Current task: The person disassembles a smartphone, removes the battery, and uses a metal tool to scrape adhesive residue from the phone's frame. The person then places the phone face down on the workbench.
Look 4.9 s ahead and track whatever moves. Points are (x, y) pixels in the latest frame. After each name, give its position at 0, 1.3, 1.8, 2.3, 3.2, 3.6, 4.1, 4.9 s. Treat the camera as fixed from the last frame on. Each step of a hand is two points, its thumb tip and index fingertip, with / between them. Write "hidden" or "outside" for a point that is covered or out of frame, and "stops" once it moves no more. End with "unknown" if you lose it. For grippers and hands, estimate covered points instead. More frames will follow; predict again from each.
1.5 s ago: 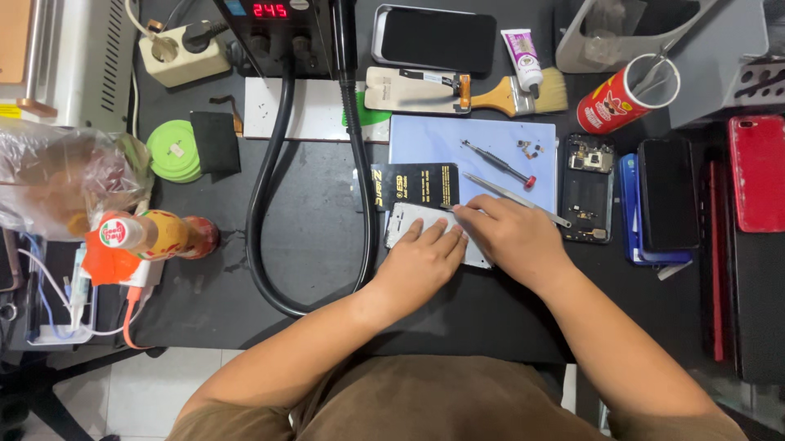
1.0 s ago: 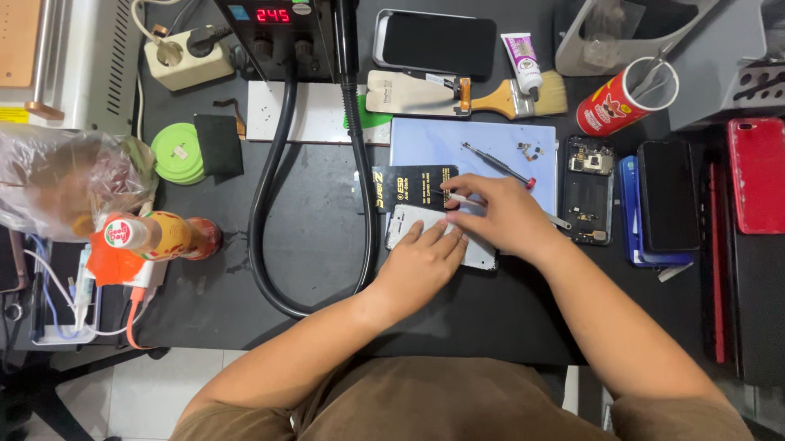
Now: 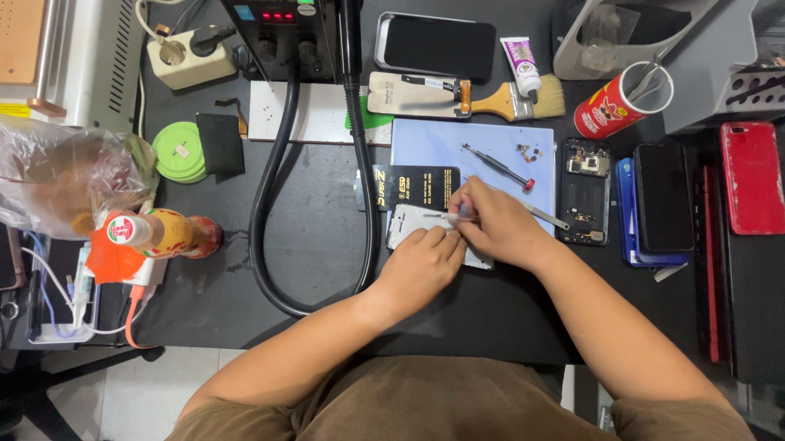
right hand: (458, 221)/(465, 204) (466, 233)/(448, 216) (471, 241)/(455, 218) (471, 238)/(453, 218) (470, 236)/(449, 214) (467, 236)/(446, 214) (461, 233)/(442, 213) (462, 233)/(435, 211)

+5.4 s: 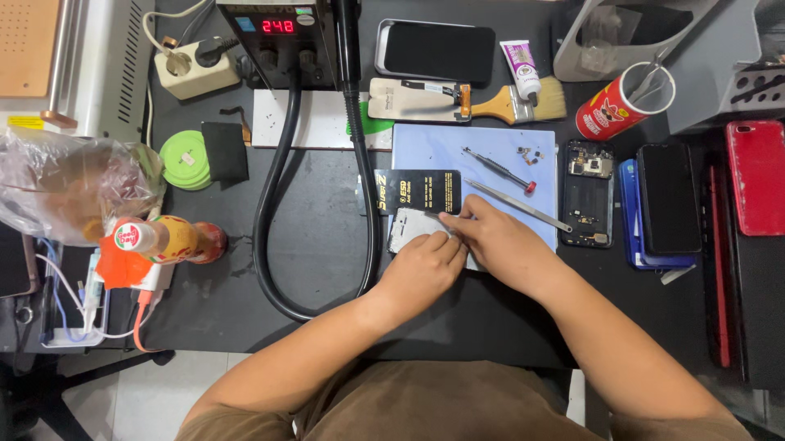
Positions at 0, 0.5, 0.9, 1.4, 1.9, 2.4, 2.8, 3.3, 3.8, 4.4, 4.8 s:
phone frame with grey backplate: (439, 239) (440, 238) (441, 238) (440, 236) (447, 239) (457, 228) (395, 183) (388, 170) (397, 150) (403, 128) (406, 130)
silver round-handled craft knife: (467, 224) (485, 219) (477, 208) (477, 204) (524, 206) (537, 216) (493, 219) (486, 214) stops
flat metal scraper tool: (520, 206) (520, 206) (520, 206) (520, 206) (520, 206) (520, 206) (520, 206) (514, 199) (515, 196) (479, 190) (462, 194)
left hand: (447, 267)/(456, 250) (447, 265)/(460, 238) (449, 265)/(458, 247) (450, 264)/(453, 255) (451, 264)/(466, 237) (444, 238)/(455, 210) (375, 154)/(413, 153) (346, 139)/(413, 125) (348, 123)/(436, 114) (360, 104)/(434, 105) (364, 107)/(437, 111)
right hand: (461, 238)/(439, 218) (460, 223)/(457, 200) (425, 210)/(459, 213) (420, 208)/(455, 211) (514, 213)/(512, 201) (528, 220)/(527, 207) (476, 223)/(474, 209) (496, 203)/(501, 186) (501, 201)/(503, 187) (443, 190)/(437, 187) (434, 200)/(418, 192)

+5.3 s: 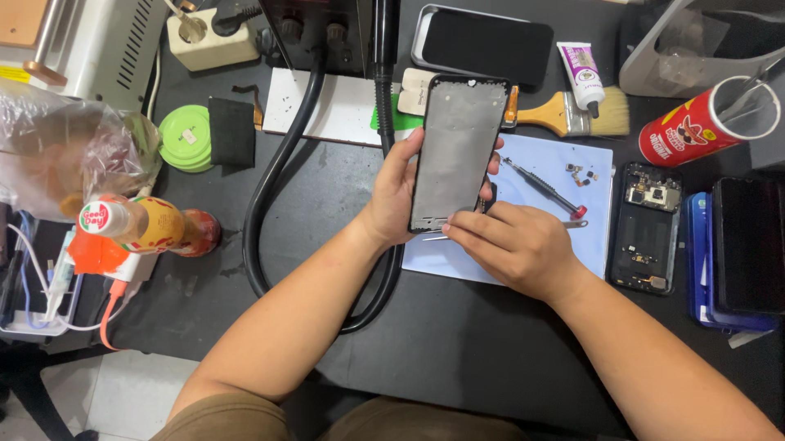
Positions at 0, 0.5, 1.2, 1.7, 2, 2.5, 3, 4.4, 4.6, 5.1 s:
phone frame with grey backplate: (457, 153) (456, 158) (445, 155) (436, 153) (419, 138) (405, 137) stops
flat metal scraper tool: (505, 230) (499, 240) (488, 242) (479, 244) (485, 241) stops
left hand: (416, 125)/(496, 137) (414, 128)/(494, 144) (403, 123)/(479, 136) (392, 124)/(468, 126) (379, 121)/(445, 111) (364, 128)/(428, 104) (364, 129)/(431, 103) (363, 134)/(434, 103) (360, 138)/(430, 104) (356, 140)/(426, 109)
right hand: (463, 236)/(450, 226) (457, 242)/(444, 234) (445, 241)/(442, 235) (441, 243)/(441, 234) (446, 235)/(440, 225) (451, 231)/(450, 226) (448, 236)/(446, 222) (447, 235)/(446, 222) (442, 242)/(444, 227) (446, 234)/(444, 224)

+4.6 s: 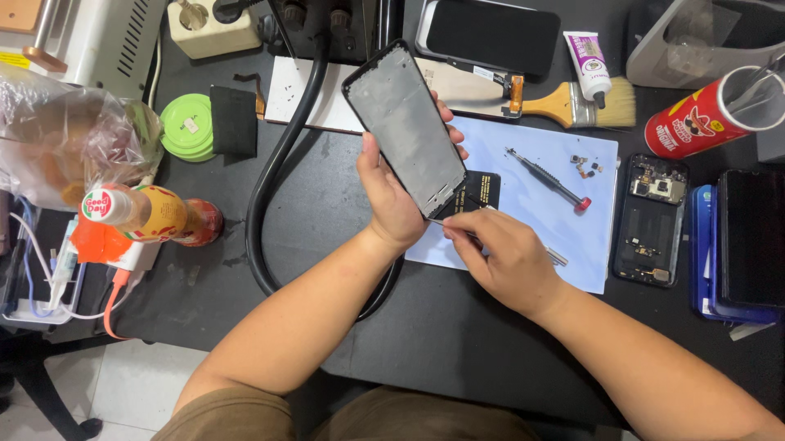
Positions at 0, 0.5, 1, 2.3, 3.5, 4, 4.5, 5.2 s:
phone frame with grey backplate: (405, 129) (403, 129) (404, 129) (392, 132) (383, 134) (386, 135) (388, 134) (400, 126)
flat metal scraper tool: (495, 238) (494, 237) (497, 238) (486, 245) (488, 247) (487, 247) (491, 240) (499, 214)
left hand: (362, 130)/(434, 95) (358, 133)/(430, 100) (362, 133)/(432, 99) (349, 143)/(416, 102) (339, 148)/(403, 105) (344, 152)/(406, 107) (349, 154)/(410, 105) (296, 124)/(397, 82)
right hand: (446, 237)/(448, 221) (450, 229)/(448, 218) (448, 232)/(446, 218) (450, 235)/(449, 226) (452, 235)/(449, 221) (448, 237)/(447, 229) (455, 230)/(451, 218) (473, 211)/(472, 197)

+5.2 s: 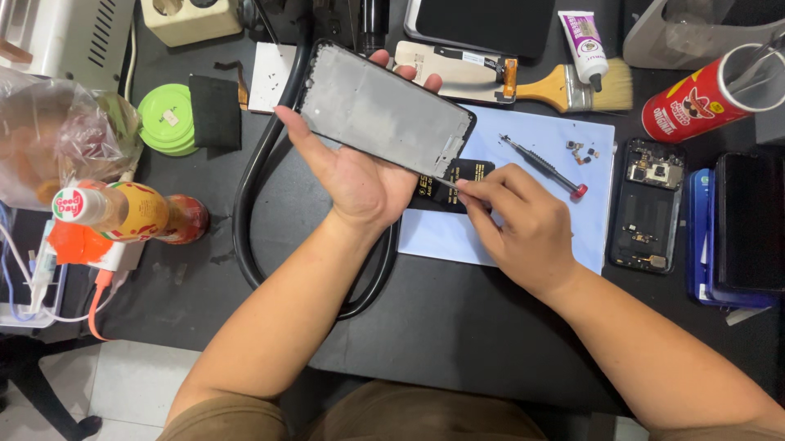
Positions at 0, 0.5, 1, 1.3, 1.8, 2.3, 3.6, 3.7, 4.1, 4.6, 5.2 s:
phone frame with grey backplate: (385, 110) (380, 116) (384, 121) (382, 121) (385, 124) (387, 126) (387, 132) stops
flat metal scraper tool: (493, 201) (489, 215) (488, 217) (489, 209) (487, 217) stops
left hand: (273, 111)/(380, 62) (264, 120)/(368, 65) (269, 126)/(379, 82) (271, 128)/(383, 85) (273, 129)/(383, 89) (279, 129)/(388, 92) (281, 135)/(388, 96) stops
right hand: (466, 199)/(465, 184) (459, 207)/(460, 197) (456, 206)/(459, 193) (458, 202)/(464, 195) (452, 212)/(455, 196) stops

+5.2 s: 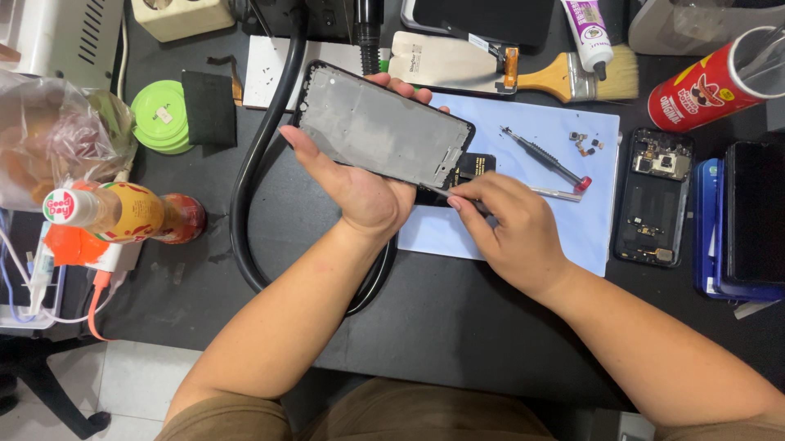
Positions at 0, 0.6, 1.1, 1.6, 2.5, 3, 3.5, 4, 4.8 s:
phone frame with grey backplate: (384, 125) (386, 128) (394, 126) (399, 129) (409, 94) (428, 98) (421, 96) (423, 96) (417, 97)
flat metal scraper tool: (487, 211) (485, 215) (507, 210) (509, 216) (500, 198) (502, 203) (502, 205) (496, 209) (495, 212)
left hand: (278, 130)/(385, 84) (286, 136)/(391, 92) (281, 97)/(396, 87) (282, 96)/(407, 93) (347, 98)/(457, 86) (368, 96)/(470, 111) (368, 94)/(465, 99) (371, 92)/(466, 100) (363, 90)/(461, 94)
right hand: (453, 202)/(457, 193) (451, 207)/(454, 189) (474, 201)/(485, 188) (470, 210)/(495, 176) (476, 196)/(473, 183) (458, 201)/(459, 194) (456, 204)/(458, 188) (455, 207)/(455, 195) (454, 205)/(454, 195)

